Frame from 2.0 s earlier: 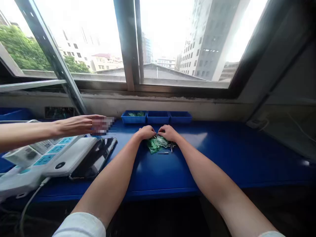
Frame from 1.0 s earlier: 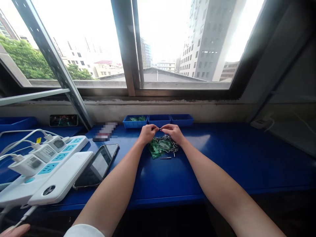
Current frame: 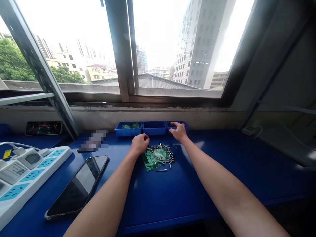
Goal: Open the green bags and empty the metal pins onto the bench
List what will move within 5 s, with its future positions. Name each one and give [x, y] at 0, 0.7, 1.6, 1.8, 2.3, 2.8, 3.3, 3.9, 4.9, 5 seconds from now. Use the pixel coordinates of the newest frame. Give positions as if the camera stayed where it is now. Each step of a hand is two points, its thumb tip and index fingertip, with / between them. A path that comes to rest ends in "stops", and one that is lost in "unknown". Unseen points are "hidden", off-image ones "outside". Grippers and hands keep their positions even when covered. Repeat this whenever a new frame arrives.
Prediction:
metal pin: hidden hidden hidden hidden [158, 138] [156, 137] [157, 136] [165, 124] hidden hidden
left hand: [149, 139]/[150, 139] [149, 143]/[151, 143] [152, 145]/[153, 145] [152, 143]/[153, 142] [159, 140]/[158, 139] [155, 137]/[156, 139] [152, 135]/[153, 135] [147, 142]/[147, 142] [149, 143]/[148, 144] [149, 143]/[149, 144]
right hand: [172, 130]/[170, 124] [166, 137]/[164, 133] [160, 144]/[161, 144] [160, 141]/[160, 141] [157, 138]/[160, 138] [156, 139]/[156, 139] [159, 139]/[159, 138] [165, 131]/[164, 125] [174, 133]/[175, 121] [174, 131]/[178, 120]

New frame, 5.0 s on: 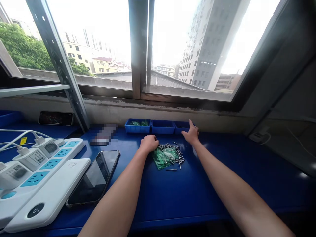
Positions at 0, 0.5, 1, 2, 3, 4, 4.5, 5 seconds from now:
left hand: [157, 141]/[156, 142] [157, 142]/[158, 142] [168, 140]/[168, 138] [164, 137]/[165, 137] [161, 141]/[162, 141] [167, 143]/[168, 141] [165, 138]/[165, 141] [163, 133]/[162, 130]
right hand: [182, 132]/[187, 121] [173, 142]/[174, 141] [168, 139]/[169, 137] [170, 139]/[169, 138] [173, 140]/[172, 138] [169, 142]/[169, 144] [170, 139]/[169, 140] [174, 135]/[172, 134]

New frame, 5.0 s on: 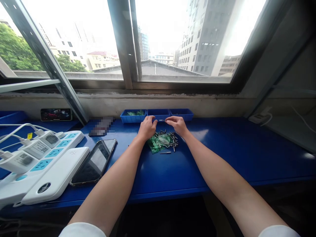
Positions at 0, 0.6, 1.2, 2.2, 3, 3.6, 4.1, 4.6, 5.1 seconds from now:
metal pin: [162, 120] [182, 109] [180, 111] hidden hidden hidden hidden hidden hidden
metal pin: hidden hidden hidden hidden hidden [165, 122] [163, 123] [163, 124] [168, 116]
left hand: [156, 121]/[156, 118] [149, 124]/[149, 121] [151, 124]/[151, 122] [165, 130]/[162, 127] [167, 132]/[164, 129] [165, 125]/[165, 125] [162, 123]/[162, 124] [161, 124]/[163, 125] [155, 123]/[154, 118]
right hand: [167, 122]/[165, 121] [178, 119]/[181, 110] [177, 121]/[179, 112] [173, 122]/[173, 116] [170, 127]/[172, 131] [164, 122]/[165, 124] [166, 123]/[165, 122] [166, 123]/[163, 123] [171, 121]/[168, 118]

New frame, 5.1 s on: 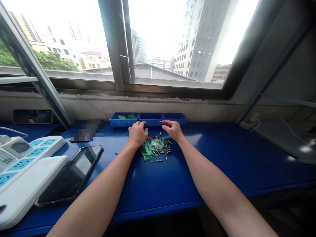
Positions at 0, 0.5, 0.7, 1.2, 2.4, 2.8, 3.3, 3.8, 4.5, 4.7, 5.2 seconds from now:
left hand: [147, 128]/[146, 123] [142, 130]/[140, 127] [145, 131]/[142, 128] [157, 137]/[152, 134] [155, 132]/[157, 131] [153, 129]/[155, 129] [149, 127]/[150, 123] [146, 130]/[148, 130] [152, 135]/[153, 135] [152, 135]/[154, 134] [151, 129]/[154, 130]
right hand: [163, 126]/[161, 122] [158, 125]/[157, 116] [157, 125]/[157, 117] [157, 135]/[157, 135] [155, 130]/[156, 131] [157, 130]/[158, 132] [161, 126]/[160, 125] [168, 126]/[170, 114] [158, 136]/[159, 137] [157, 137]/[159, 138] [154, 132]/[154, 131]

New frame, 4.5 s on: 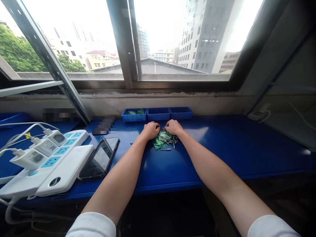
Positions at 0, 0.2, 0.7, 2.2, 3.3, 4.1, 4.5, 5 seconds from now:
metal pin: hidden hidden hidden hidden [162, 122] [161, 122] [165, 115] hidden
left hand: [160, 127]/[160, 128] [160, 127]/[161, 127] [159, 123]/[161, 123] [152, 123]/[153, 122] [161, 125]/[163, 123] [158, 122]/[160, 122] [154, 122]/[153, 116] [156, 123]/[153, 117]
right hand: [165, 128]/[166, 129] [165, 129]/[166, 130] [162, 124]/[161, 124] [167, 121]/[169, 111] [162, 123]/[162, 124] [163, 123]/[161, 122] [164, 122]/[164, 116] [162, 118]/[164, 111]

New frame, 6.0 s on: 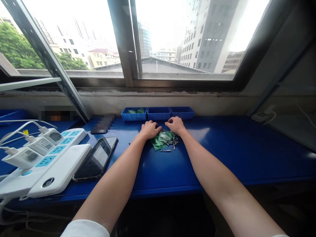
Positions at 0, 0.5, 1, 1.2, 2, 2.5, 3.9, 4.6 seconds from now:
pile of green bags and metal pins: [164, 140] [164, 140] [165, 138] [163, 137] [160, 133] [161, 132] stops
small dark pin: [130, 144] [130, 144] hidden hidden hidden hidden [144, 149] [160, 121]
left hand: [162, 127]/[158, 127] [163, 127]/[159, 127] [161, 151]/[158, 128] [163, 149]/[158, 129] [149, 134]/[141, 126] [160, 121]/[156, 121] [149, 114]/[151, 120] [159, 121]/[160, 122]
right hand: [166, 123]/[168, 124] [165, 122]/[167, 125] [176, 153]/[173, 127] [166, 146]/[167, 127] [159, 132]/[162, 121] [159, 141]/[163, 123] [149, 146]/[147, 147] [162, 121]/[162, 121]

